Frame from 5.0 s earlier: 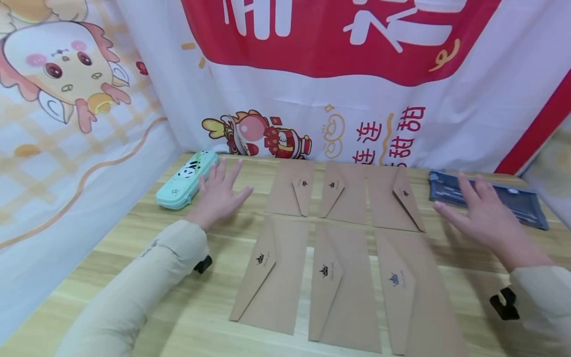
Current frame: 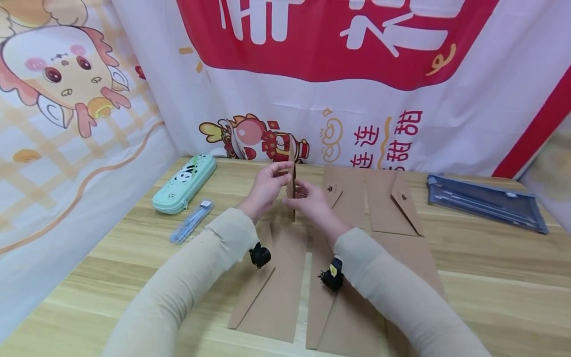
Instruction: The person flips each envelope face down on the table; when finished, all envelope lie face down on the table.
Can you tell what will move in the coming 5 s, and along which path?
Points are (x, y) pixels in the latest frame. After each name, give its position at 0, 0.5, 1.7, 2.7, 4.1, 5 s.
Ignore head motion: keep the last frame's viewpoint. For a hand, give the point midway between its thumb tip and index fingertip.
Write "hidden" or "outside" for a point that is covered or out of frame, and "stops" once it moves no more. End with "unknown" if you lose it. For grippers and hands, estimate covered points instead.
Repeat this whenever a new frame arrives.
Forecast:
brown paper envelope: (293, 176) (294, 176) (295, 163) (288, 175) (287, 190) (286, 189)
left hand: (288, 169) (288, 168) (260, 178) (260, 191) (261, 204) (272, 195)
right hand: (283, 190) (283, 191) (306, 190) (303, 197) (299, 215) (318, 198)

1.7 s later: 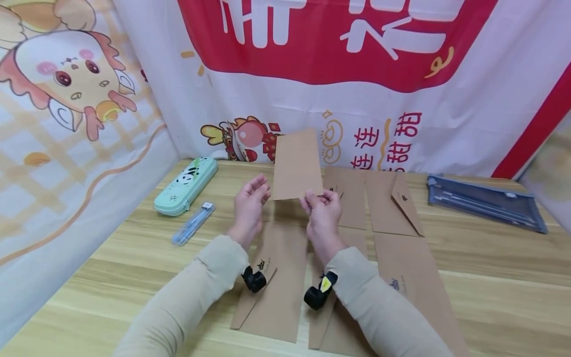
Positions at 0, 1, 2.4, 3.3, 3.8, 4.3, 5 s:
brown paper envelope: (297, 165) (289, 176) (289, 191) stops
left hand: (262, 180) (261, 193) (263, 205) (274, 196) (301, 195) (317, 203) (319, 208)
right hand: (307, 191) (304, 198) (300, 216) (319, 199) (343, 198) (357, 204) (356, 210)

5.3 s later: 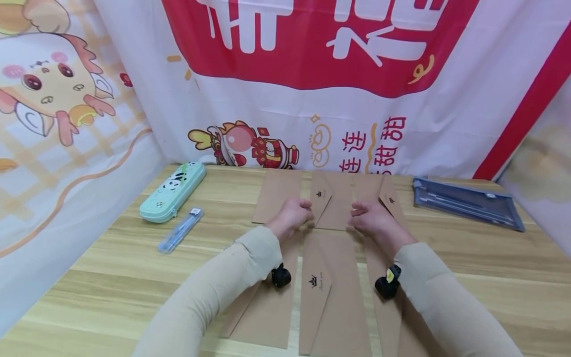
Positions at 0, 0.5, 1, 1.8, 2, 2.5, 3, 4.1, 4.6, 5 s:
brown paper envelope: (331, 199) (324, 197) (313, 193) (319, 186) (325, 187) (324, 185) (321, 184) (328, 174) (330, 171) (325, 176)
left hand: (309, 211) (301, 206) (290, 200) (314, 184) (322, 184) (324, 184) (323, 181) (301, 192) (304, 195) (300, 197)
right hand: (345, 213) (338, 211) (324, 212) (315, 216) (317, 214) (320, 197) (318, 198) (340, 197) (340, 198) (345, 206)

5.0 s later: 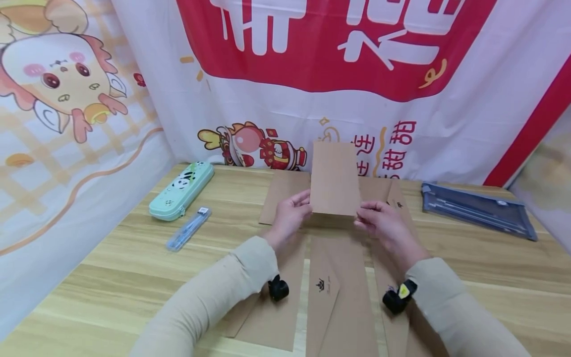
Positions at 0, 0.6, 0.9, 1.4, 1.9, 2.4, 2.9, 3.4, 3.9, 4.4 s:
brown paper envelope: (335, 178) (334, 200) stops
brown paper envelope: (387, 198) (387, 198) (387, 198) (387, 198) (387, 198) (387, 198) (387, 198) (387, 198) (386, 205) (373, 202)
left hand: (307, 199) (307, 213) (308, 214) (308, 211) (319, 204) (348, 204) (359, 210) (366, 222) (365, 219) (355, 212)
right hand: (353, 209) (351, 219) (351, 219) (351, 219) (366, 209) (393, 206) (409, 215) (407, 220) (405, 220) (391, 218)

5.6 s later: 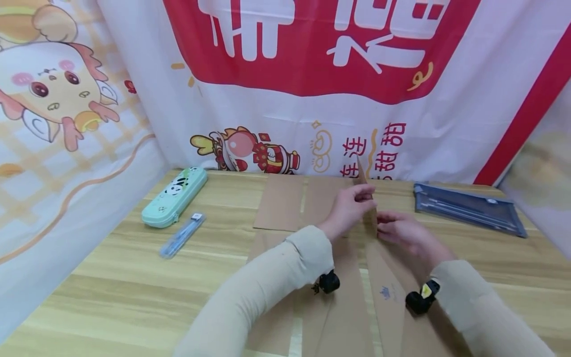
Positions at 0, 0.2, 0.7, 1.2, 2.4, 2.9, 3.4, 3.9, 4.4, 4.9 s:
brown paper envelope: (368, 197) (368, 195) (369, 193) (373, 193) (378, 186) (379, 192) (377, 205) stops
left hand: (371, 195) (374, 194) (378, 194) (373, 194) (355, 208) (357, 214) (355, 224) (356, 227) (355, 214) (331, 206)
right hand: (372, 220) (375, 218) (374, 206) (380, 209) (397, 210) (401, 216) (399, 226) (401, 229) (393, 217) (367, 212)

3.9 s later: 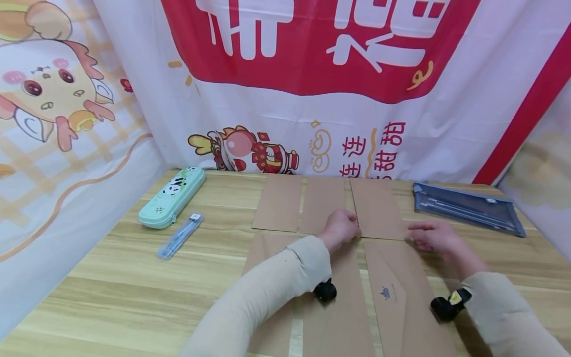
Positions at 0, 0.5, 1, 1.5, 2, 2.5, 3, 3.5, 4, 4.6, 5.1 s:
brown paper envelope: (262, 251) (262, 251) (262, 251) (262, 251) (262, 251) (262, 251) (256, 288) (236, 281) (243, 276) (260, 270) (257, 273)
left hand: (355, 227) (355, 214) (331, 206) (292, 222) (252, 246) (237, 259) (234, 255) (215, 249) (228, 237) (258, 230) (259, 230)
right hand: (401, 229) (392, 217) (367, 212) (330, 236) (301, 260) (288, 264) (282, 264) (263, 266) (260, 267) (270, 258) (251, 251)

